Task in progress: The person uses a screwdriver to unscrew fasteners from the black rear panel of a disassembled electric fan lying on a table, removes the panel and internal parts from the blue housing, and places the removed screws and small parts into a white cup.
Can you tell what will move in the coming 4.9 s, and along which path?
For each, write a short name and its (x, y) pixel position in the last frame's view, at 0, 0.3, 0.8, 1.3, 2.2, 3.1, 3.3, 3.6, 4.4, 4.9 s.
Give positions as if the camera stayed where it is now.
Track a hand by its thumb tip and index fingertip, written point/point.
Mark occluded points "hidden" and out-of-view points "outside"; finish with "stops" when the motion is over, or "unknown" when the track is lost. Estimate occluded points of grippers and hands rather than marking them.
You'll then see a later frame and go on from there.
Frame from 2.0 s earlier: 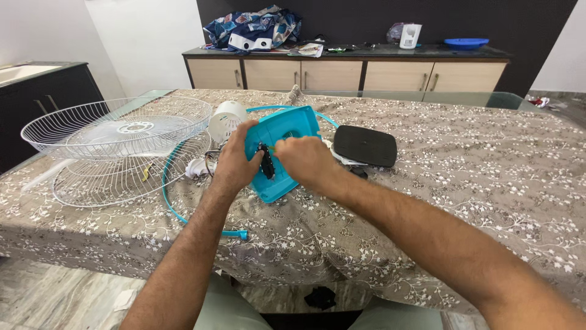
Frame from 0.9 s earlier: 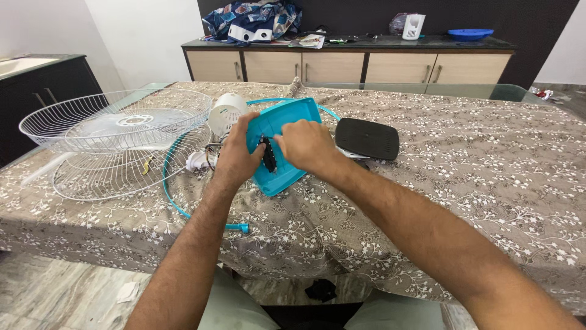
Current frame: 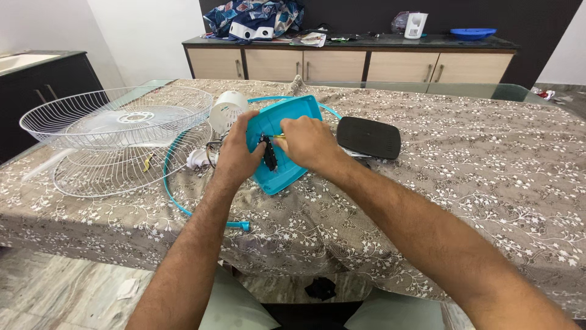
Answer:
blue plastic fan base housing: (284, 143) (285, 145) (284, 144) (286, 145) (286, 143) (287, 143) (286, 144) (284, 144) (270, 147) (270, 147)
yellow-handled screwdriver: (279, 137) (278, 138) (273, 132) (268, 126) (263, 135) (262, 132) (290, 129) (353, 130) (312, 141) (304, 167)
white capacitor with wires: hidden hidden hidden hidden hidden hidden hidden (287, 138) (287, 138) (281, 151)
left hand: (263, 146)/(255, 113) (264, 147)/(255, 113) (263, 146)/(255, 113) (264, 147)/(255, 113) (263, 147)/(246, 117) (264, 148)/(248, 117) (265, 147)/(246, 118) (260, 146)/(240, 116) (288, 136)/(285, 123) (274, 152)/(286, 133)
right hand: (276, 141)/(294, 140) (279, 144)/(289, 136) (275, 141)/(290, 140) (263, 138)/(276, 136) (264, 138)/(273, 135) (266, 138)/(268, 133) (287, 129)/(290, 123) (347, 130)/(351, 130) (313, 149)/(309, 146) (303, 169)/(303, 165)

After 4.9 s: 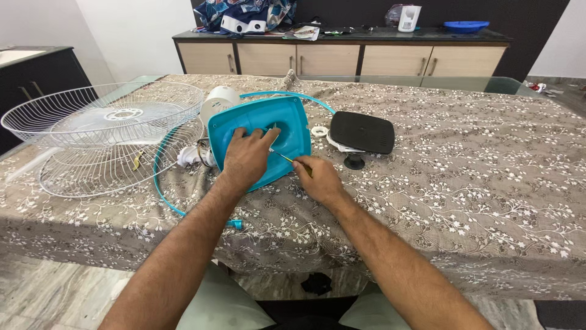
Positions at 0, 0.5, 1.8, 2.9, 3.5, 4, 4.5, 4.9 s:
yellow-handled screwdriver: (295, 163) (294, 163) (282, 156) (282, 158) (278, 156) (277, 156) (282, 158) (278, 154)
left hand: (264, 148)/(276, 129) (262, 151)/(274, 128) (263, 136)/(256, 97) (268, 138)/(255, 99) stops
right hand: (294, 165)/(294, 161) (294, 163)/(294, 161) (284, 163)/(294, 167) (284, 158)/(290, 179) (277, 161)/(289, 170) (278, 165)/(287, 171) (285, 153)/(282, 170) (286, 164)/(289, 165)

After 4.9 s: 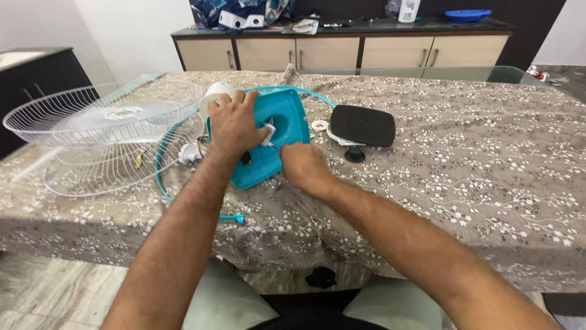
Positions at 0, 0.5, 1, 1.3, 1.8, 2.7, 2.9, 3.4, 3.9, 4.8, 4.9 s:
yellow-handled screwdriver: (278, 149) (276, 146) (279, 151) (273, 147) (277, 148) (283, 151) (283, 150) (281, 148) (280, 148) (285, 152) (292, 157)
left hand: (267, 132)/(254, 95) (268, 132)/(255, 94) (268, 133)/(253, 93) (265, 134)/(251, 94) (270, 149)/(275, 139) (258, 106)/(241, 84) (254, 119)/(238, 97) (251, 120)/(236, 97) (251, 120)/(236, 97) (250, 120)/(236, 100) (249, 112)/(238, 88)
right hand: (286, 159)/(289, 160) (282, 164)/(283, 163) (283, 156)/(281, 164) (282, 164)/(283, 166) (284, 151)/(295, 130) (285, 153)/(290, 167) (282, 154)/(294, 161) (281, 154)/(296, 158) (279, 153)/(294, 152) (284, 158)/(295, 154) (287, 160)/(298, 157)

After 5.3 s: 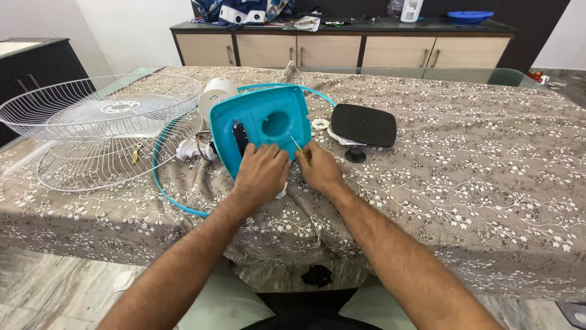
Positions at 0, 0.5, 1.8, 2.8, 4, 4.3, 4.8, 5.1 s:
yellow-handled screwdriver: (301, 149) (317, 137) (303, 143) (269, 137) (260, 155) (256, 157) (277, 140) (349, 116)
black switch block with white buttons: (240, 138) (240, 138) (240, 138) (240, 138) (256, 189) (250, 187) (275, 162) (335, 132)
white capacitor with wires: (281, 192) (285, 182) hidden hidden (323, 154) stops
left hand: (290, 163)/(281, 161) (292, 181)/(284, 173) (223, 123)/(209, 114) (237, 158)/(228, 139) (252, 160)/(220, 133) (249, 159)/(221, 137) stops
right hand: (297, 153)/(306, 156) (316, 138)/(313, 148) (306, 148)/(303, 153) (274, 122)/(276, 131) (266, 173)/(259, 172) (246, 200)/(256, 177) (276, 177)/(279, 166) (333, 140)/(341, 139)

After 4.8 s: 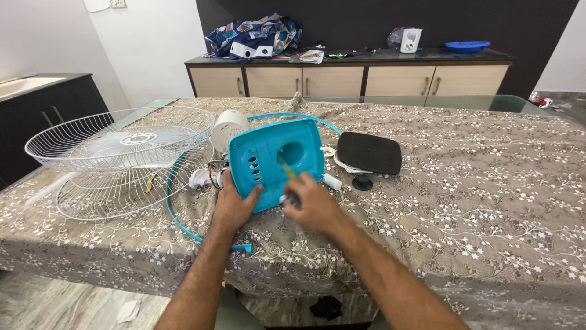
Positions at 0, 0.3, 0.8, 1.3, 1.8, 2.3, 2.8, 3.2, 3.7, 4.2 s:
blue plastic fan base housing: (277, 163) (276, 165) (281, 161) (269, 118) (294, 134) (299, 141) stops
yellow-handled screwdriver: (287, 171) (357, 146) (372, 156) (370, 154) (364, 150) (360, 150) (355, 146) (351, 145) (317, 160) (327, 161)
black switch block with white buttons: (290, 198) (345, 168) (351, 181) stops
left hand: (260, 188)/(234, 168) (260, 188)/(236, 170) (250, 171)/(243, 172) (266, 145)/(259, 148) (288, 167)/(274, 157) (310, 213)/(311, 205) (314, 217)/(313, 207) (308, 204)/(312, 197) (299, 174)/(292, 167) (272, 142)/(263, 135)
right hand: (287, 207)/(289, 196) (341, 169)/(349, 168) (360, 167)/(364, 166) (358, 166)/(361, 166) (362, 163)/(357, 155) (358, 161)/(357, 145) (355, 161)/(350, 146) (350, 163)/(343, 151) (308, 184)/(308, 177) (315, 185)/(317, 181)

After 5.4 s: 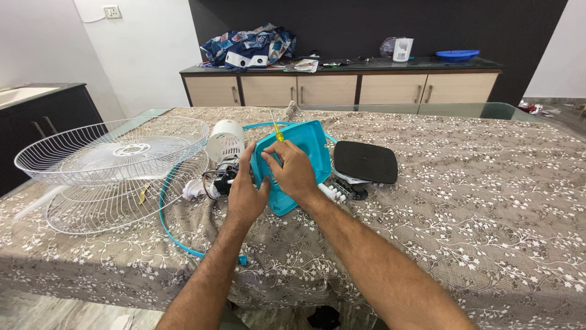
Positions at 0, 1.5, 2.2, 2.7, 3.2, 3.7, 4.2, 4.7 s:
yellow-handled screwdriver: (278, 135) (273, 135) (274, 136) (273, 138) (273, 140) (266, 146) (269, 147) (298, 168)
left hand: (268, 181)/(250, 144) (269, 182)/(251, 146) (269, 180)/(252, 144) (266, 178)/(252, 147) (266, 181)/(248, 154) (268, 185)/(248, 157) (269, 184)/(250, 157) (267, 173)/(254, 156)
right hand: (263, 155)/(268, 153) (262, 157)/(268, 157) (261, 150)/(270, 158) (258, 152)/(270, 163) (256, 162)/(264, 161) (257, 166)/(265, 167) (258, 166)/(267, 167) (294, 171)/(296, 161)

